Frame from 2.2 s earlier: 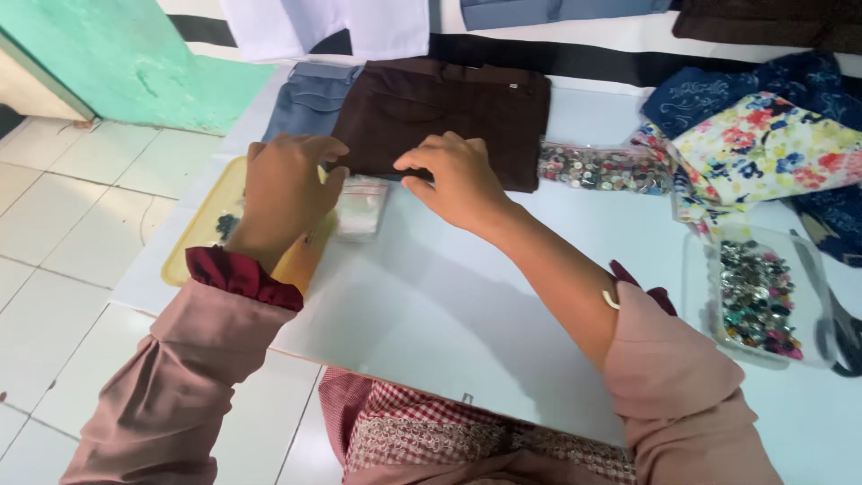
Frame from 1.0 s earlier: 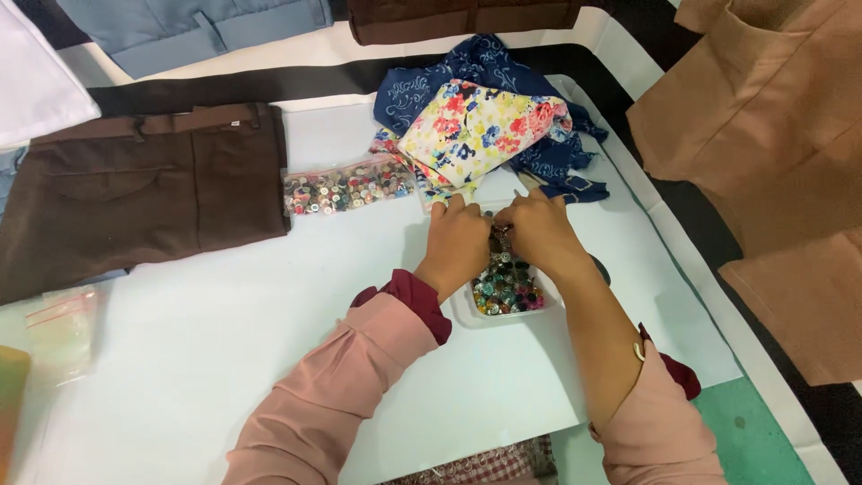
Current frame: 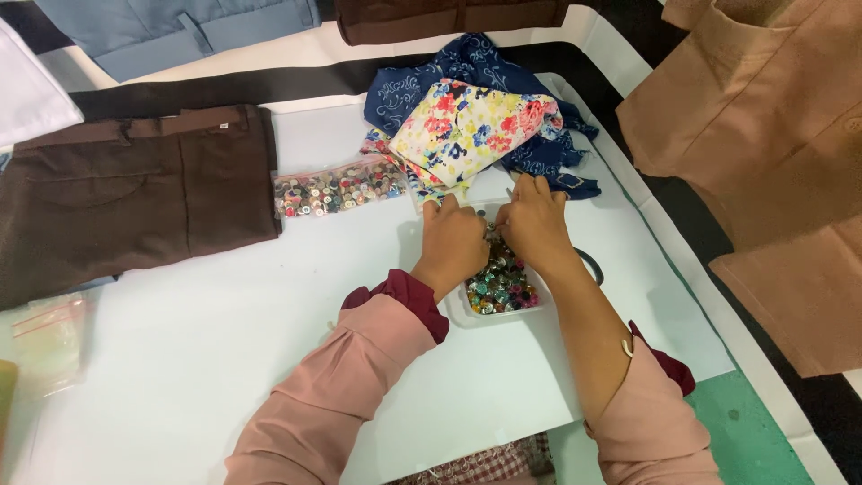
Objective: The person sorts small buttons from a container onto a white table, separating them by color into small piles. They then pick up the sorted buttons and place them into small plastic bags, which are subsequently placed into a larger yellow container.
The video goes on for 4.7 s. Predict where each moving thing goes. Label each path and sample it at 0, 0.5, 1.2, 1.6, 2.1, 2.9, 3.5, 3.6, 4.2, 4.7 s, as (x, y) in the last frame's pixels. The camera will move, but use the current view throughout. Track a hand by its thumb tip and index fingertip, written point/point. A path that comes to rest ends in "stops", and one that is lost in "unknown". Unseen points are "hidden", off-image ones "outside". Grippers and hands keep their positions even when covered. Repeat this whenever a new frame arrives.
small pink button: hidden hidden (454, 230) (323, 281) (329, 284) stops
small pink button: hidden hidden (497, 207) (409, 241) (339, 274) stops
small pink button: hidden hidden hidden hidden hidden hidden hidden hidden (458, 245) (321, 282)
left hand: (477, 239)/(474, 241) (512, 266)/(509, 265) (452, 243)/(450, 232) (322, 290)/(320, 280) (327, 289)/(324, 274) (460, 269)/(458, 265) (460, 273)/(457, 267) (461, 273)/(458, 265) (453, 251)/(447, 245) (316, 292)/(309, 288)
right hand: (505, 227)/(506, 228) (503, 222)/(508, 220) (494, 208)/(499, 206) (412, 246)/(409, 244) (346, 279)/(342, 277) (496, 244)/(495, 244) (515, 246)/(504, 254) (513, 246)/(504, 254) (496, 232)/(498, 233) (368, 270)/(375, 274)

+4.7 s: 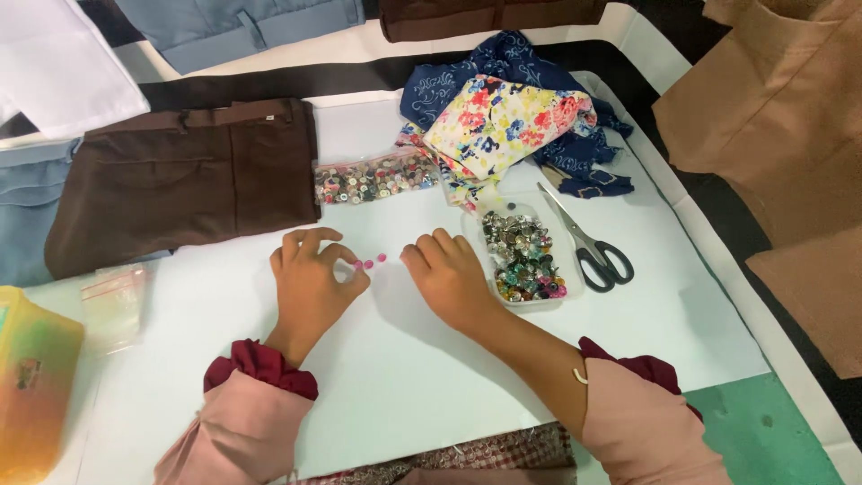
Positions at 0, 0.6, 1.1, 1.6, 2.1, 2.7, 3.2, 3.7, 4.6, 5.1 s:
left hand: (355, 273)/(348, 269) (362, 278)/(359, 271) (363, 276)/(362, 268) (463, 302)/(473, 292) (499, 264)/(504, 261) (515, 280)/(517, 279) (520, 279)/(520, 280) (522, 273)/(523, 274) (372, 284)/(371, 278) (446, 293)/(449, 282)
right hand: (405, 253)/(411, 257) (390, 261)/(395, 261) (390, 266)/(393, 267) (508, 285)/(512, 271) (520, 246)/(522, 246) (550, 261)/(553, 261) (547, 246)/(548, 250) (540, 241)/(538, 246) (399, 274)/(399, 269) (538, 251)/(535, 256)

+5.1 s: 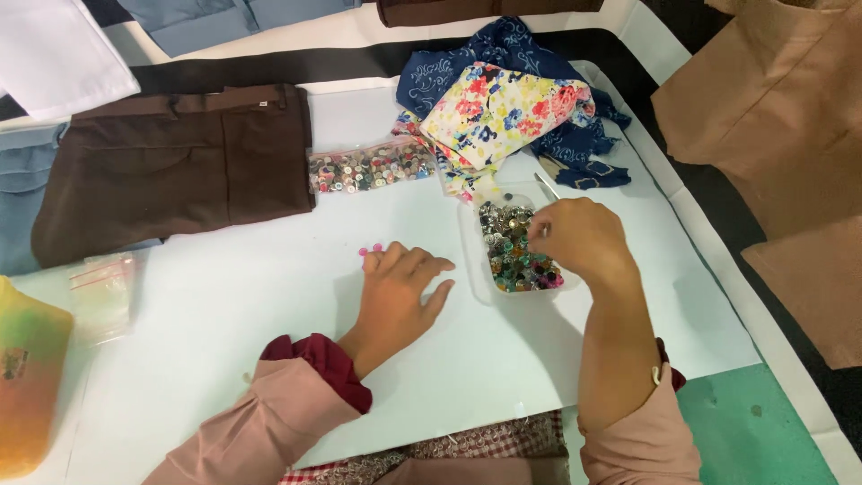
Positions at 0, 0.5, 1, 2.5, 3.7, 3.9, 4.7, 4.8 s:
left hand: (446, 281)/(449, 270) (526, 269)/(528, 268) (520, 254)/(517, 256) (529, 248)/(531, 245) (361, 268)/(366, 263) (364, 269)/(365, 265) (353, 262)/(356, 255) (347, 263)/(351, 254)
right hand: (538, 240)/(535, 245) (566, 264)/(569, 253) (566, 268)/(566, 261) (560, 252)/(556, 250) (393, 258)/(394, 259) (392, 260)/(390, 259) (399, 254)/(386, 248) (403, 249)/(388, 242)

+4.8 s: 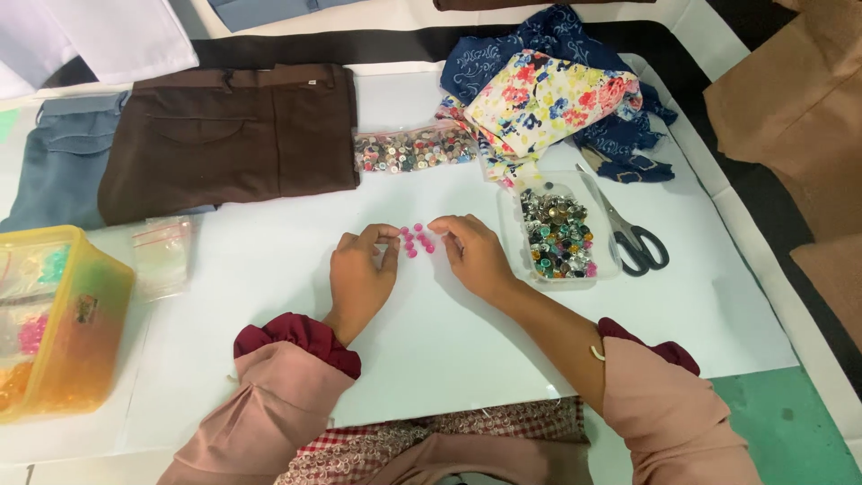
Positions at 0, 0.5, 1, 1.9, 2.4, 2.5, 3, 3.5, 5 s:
small clear zip bag: hidden hidden (150, 249) (149, 257) (214, 311) (245, 297) (330, 227) (355, 230) (351, 233)
left hand: (392, 248)/(397, 239) (234, 278)/(230, 264) (164, 316)/(125, 278) (143, 303)/(87, 279) (228, 280)/(236, 287) (257, 269)/(260, 270) (342, 223)/(330, 224) (381, 241)/(348, 212) (374, 236)/(354, 210)
right hand: (445, 237)/(433, 230) (339, 265)/(323, 265) (169, 286)/(159, 277) (160, 257)/(166, 259) (221, 306)/(222, 311) (252, 300)/(251, 304) (341, 215)/(344, 213) (374, 228)/(361, 223) (403, 223)/(396, 223)

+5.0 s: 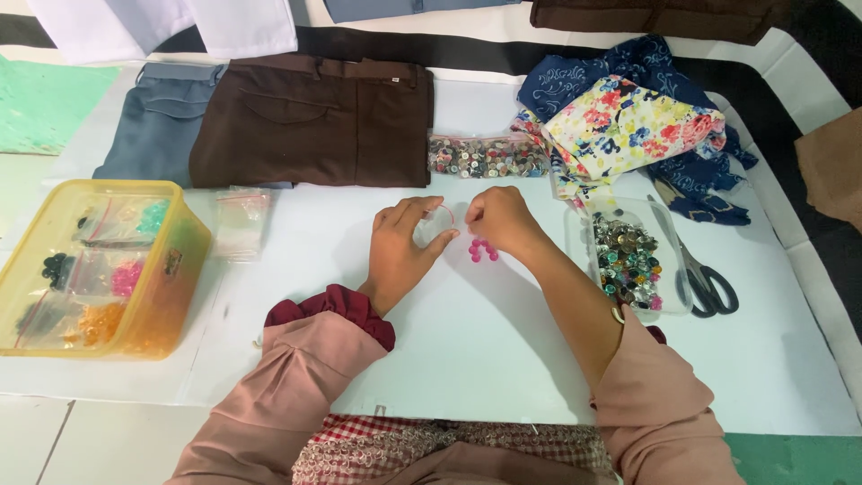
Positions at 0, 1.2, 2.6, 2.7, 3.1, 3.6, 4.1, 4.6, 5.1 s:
small clear zip bag: (434, 226) (426, 223) (425, 224) (425, 224) (430, 227) (433, 228) (434, 229) (427, 224) (451, 231)
small pink button: (493, 256) (493, 256) (493, 256) (493, 256) (493, 256) (487, 259) (453, 195) hidden hidden
left hand: (454, 233)/(440, 205) (450, 229)/(431, 196) (449, 230)/(432, 195) (447, 230)/(432, 196) (452, 234)/(437, 199) (452, 237)/(441, 202) (454, 236)/(439, 197) (447, 232)/(431, 189) (435, 216)/(434, 214)
right hand: (475, 225)/(468, 224) (481, 251)/(468, 247) (472, 259)/(466, 255) (469, 249)/(463, 243) (439, 217)/(442, 191) (491, 265)/(485, 251) (453, 199)/(458, 185) (441, 225)/(445, 214) (452, 214)/(445, 198)

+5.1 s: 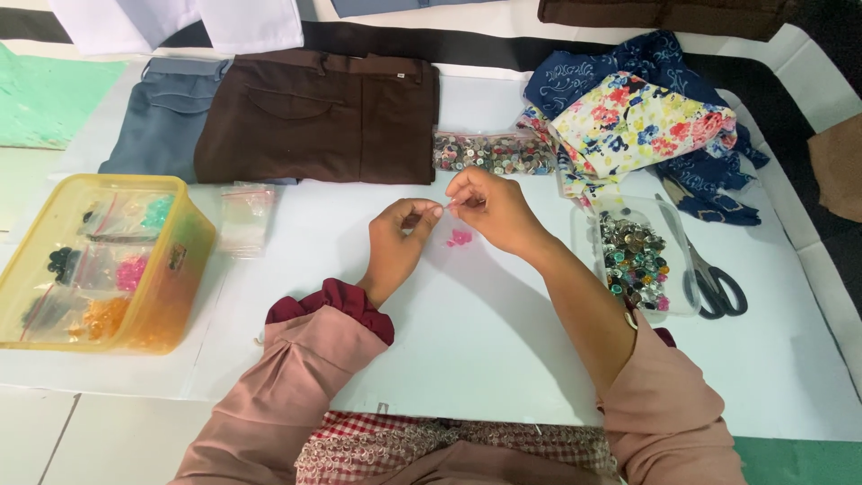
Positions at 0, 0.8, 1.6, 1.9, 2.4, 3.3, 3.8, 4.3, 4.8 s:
small clear zip bag: (455, 226) (309, 261) (97, 278) (119, 288) hidden hidden hidden hidden hidden
left hand: (440, 211)/(439, 209) (281, 249)/(267, 237) (66, 287)/(69, 269) (102, 288)/(103, 280) (155, 250)/(154, 225) (619, 257)/(627, 247) (631, 241)/(630, 235) stops
right hand: (457, 209)/(450, 193) (330, 275)/(325, 254) (125, 265)/(138, 268) (128, 271)/(146, 278) (225, 265)/(214, 248) (650, 245)/(644, 241) (648, 246)/(649, 246) (645, 247)/(641, 246) (657, 238)/(648, 237)

